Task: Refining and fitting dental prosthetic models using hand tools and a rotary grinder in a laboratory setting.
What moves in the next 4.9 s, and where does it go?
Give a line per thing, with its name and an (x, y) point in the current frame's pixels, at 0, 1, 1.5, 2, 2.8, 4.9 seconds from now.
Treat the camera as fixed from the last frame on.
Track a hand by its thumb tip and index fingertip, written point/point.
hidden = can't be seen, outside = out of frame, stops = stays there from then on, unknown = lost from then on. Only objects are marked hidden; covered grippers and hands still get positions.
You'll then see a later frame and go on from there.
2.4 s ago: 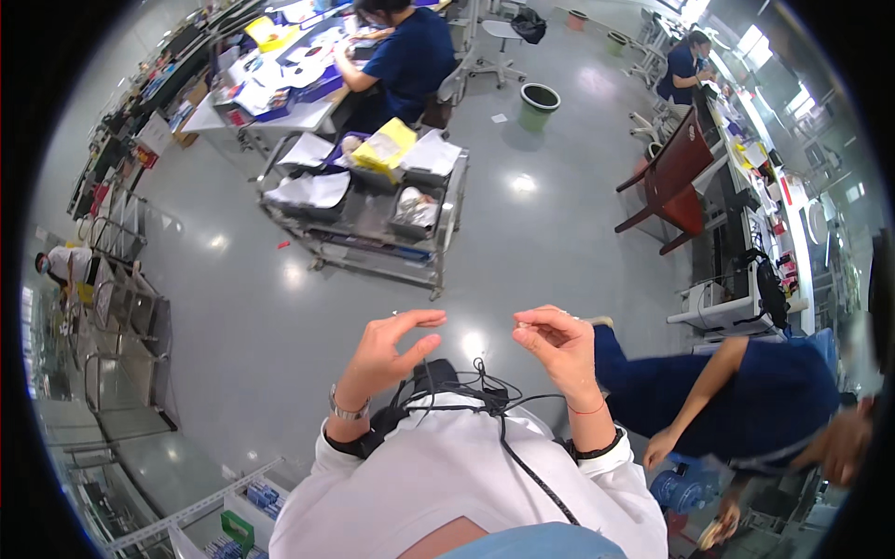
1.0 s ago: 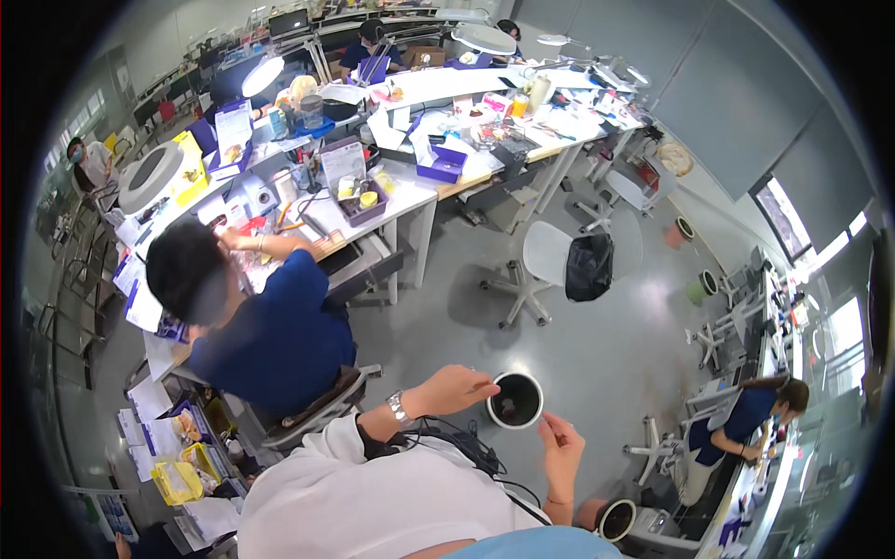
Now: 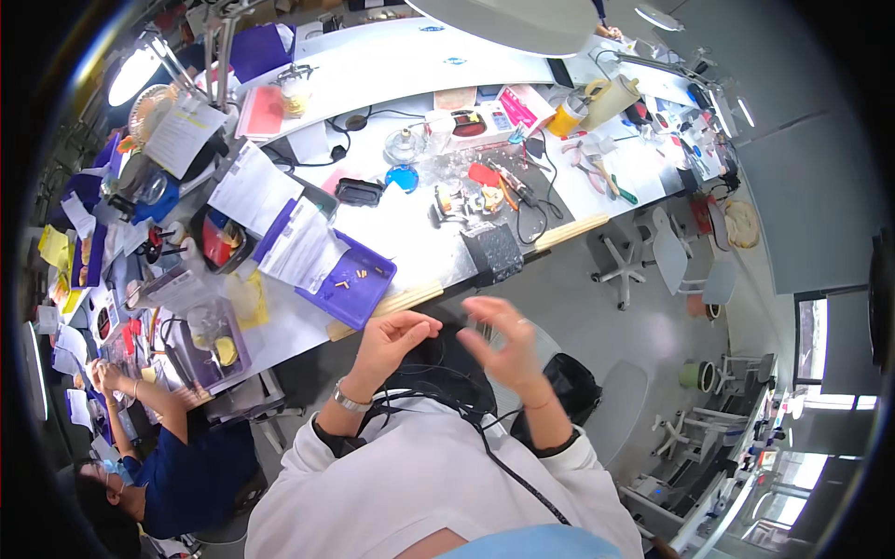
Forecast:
corded rotary grinder handpiece: (515, 184) (580, 213) (582, 329) (580, 282) (607, 225) (573, 226)
left hand: (424, 328)/(434, 325) (492, 344)/(482, 341) (543, 346)/(537, 339) (544, 304)/(545, 296) (454, 417)/(457, 420) (424, 349)/(431, 350)
right hand: (468, 331)/(471, 305) (569, 208)/(571, 217) (555, 338)/(547, 333) (551, 304)/(547, 295) (593, 217)/(591, 211) (555, 224)/(553, 219)

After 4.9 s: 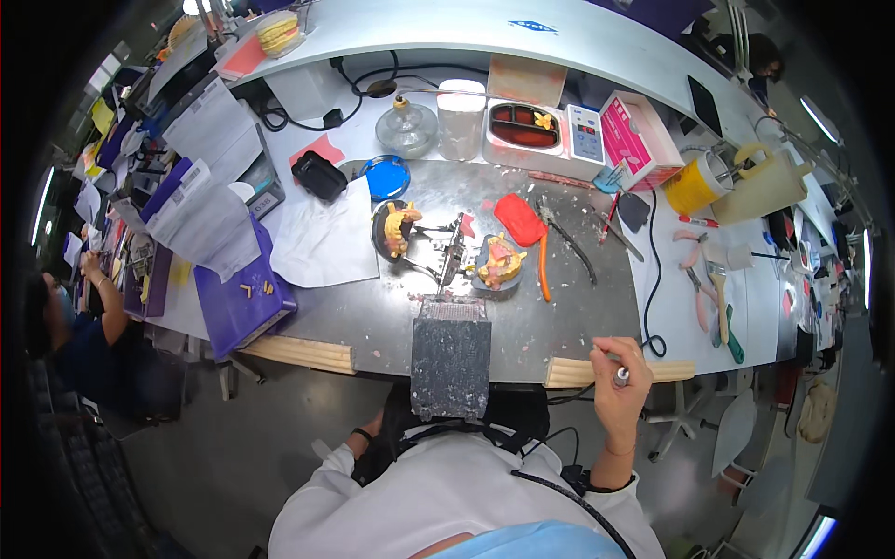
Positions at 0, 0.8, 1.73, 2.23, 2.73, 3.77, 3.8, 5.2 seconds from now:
small ivory denture tooth: hidden (483, 470) (493, 421) (501, 437) (501, 444) (499, 453) (499, 453) hidden
corded rotary grinder handpiece: (621, 376) (547, 502) (521, 419) (518, 432) (519, 439) (517, 447) (517, 447) (551, 470)
left hand: (383, 402)/(396, 406) (450, 472)/(464, 462) (487, 425)/(489, 411) (487, 433)/(491, 429) (485, 442)/(492, 435) (495, 452)/(494, 436) (495, 453)/(494, 436) (476, 463)/(482, 448)
right hand: (597, 353)/(598, 342) (495, 475)/(492, 475) (463, 433)/(522, 417) (468, 442)/(520, 424) (469, 452)/(519, 428) (470, 457)/(515, 435) (472, 457)/(515, 435) (490, 459)/(482, 444)

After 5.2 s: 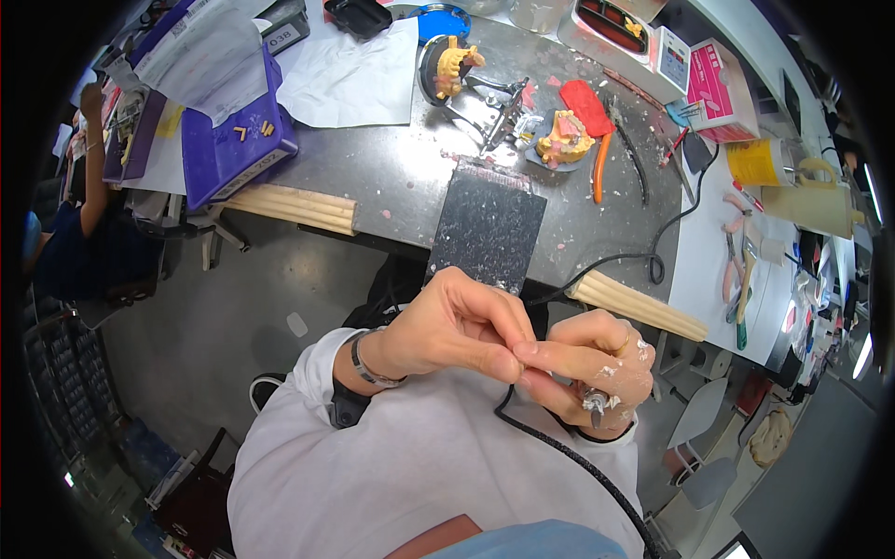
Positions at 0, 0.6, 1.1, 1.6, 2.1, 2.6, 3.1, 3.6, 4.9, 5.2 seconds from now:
small ivory denture tooth: hidden (533, 366) (541, 383) (547, 384) (545, 380) (543, 372) (541, 363) (545, 382) (549, 398) (549, 399)
corded rotary grinder handpiece: (594, 401) (570, 373) (559, 382) (570, 375) (580, 388) (609, 431) (606, 399) (570, 385) (572, 395) (573, 397)
left hand: (505, 372)/(515, 355) (519, 371)/(522, 352) (513, 376)/(529, 367) (516, 376)/(539, 366) (532, 384)/(540, 367) (531, 395)/(543, 376) (534, 376)/(546, 350) (534, 382)/(542, 366) (540, 402)/(550, 387) (542, 402)/(552, 387)
right hand: (516, 369)/(524, 349) (493, 396)/(548, 341) (500, 389)/(562, 368) (506, 381)/(563, 364) (505, 390)/(560, 368) (528, 382)/(533, 374) (524, 370)/(564, 342) (506, 380)/(565, 363) (512, 392)/(553, 366) (510, 390)/(555, 366)

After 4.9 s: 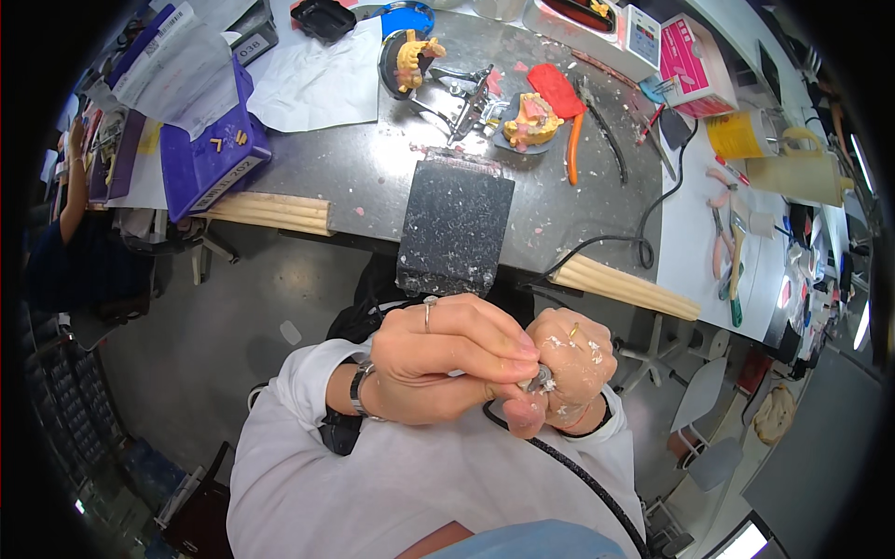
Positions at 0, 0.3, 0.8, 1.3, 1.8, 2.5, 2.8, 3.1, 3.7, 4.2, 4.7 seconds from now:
small ivory denture tooth: (526, 383) (526, 384) (479, 315) (493, 304) (508, 269) (526, 143) (529, 152) (535, 153) stops
corded rotary grinder handpiece: (541, 376) (543, 378) (669, 190) (623, 150) (626, 145) hidden hidden hidden hidden hidden hidden
left hand: (519, 387)/(525, 371) (521, 388)/(527, 371) (493, 322)/(486, 315) (513, 317)/(484, 301) (506, 272)/(501, 254) (441, 102)/(434, 15) (423, 92)/(434, 29) (422, 81)/(439, 27) (406, 77)/(428, 24) stops
right hand: (489, 379)/(532, 351) (488, 378)/(534, 351) (633, 163)/(651, 177) (626, 129)/(636, 121) (510, 283)/(512, 256) (531, 155)/(530, 130) (533, 165)/(530, 137) (538, 166)/(537, 136) (534, 165)/(535, 143) stops

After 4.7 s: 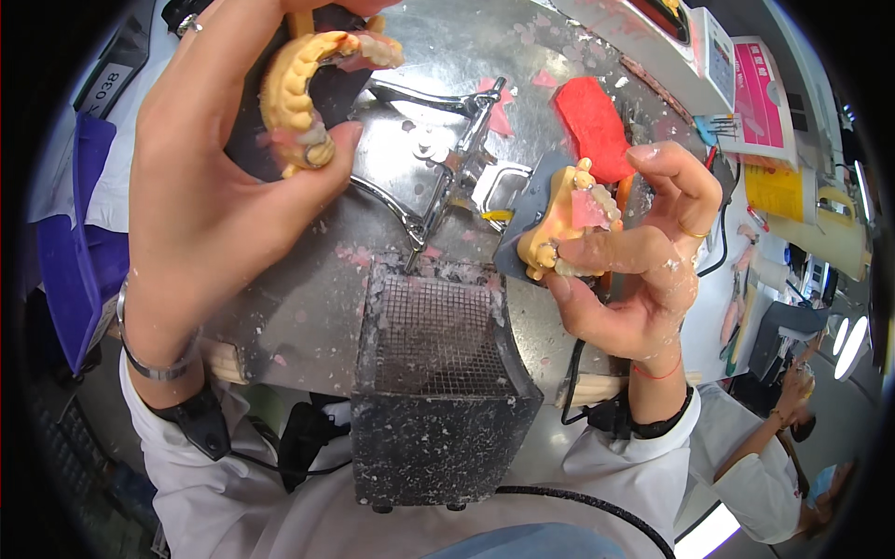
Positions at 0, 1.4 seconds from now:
small ivory denture tooth: (562, 267) (511, 536)
metal articulator with yellow dental casts: (454, 165) (516, 399)
left hand: (328, 118)/outside (499, 533)/(499, 540)
right hand: (562, 272)/(573, 253) (519, 551)/(562, 499)

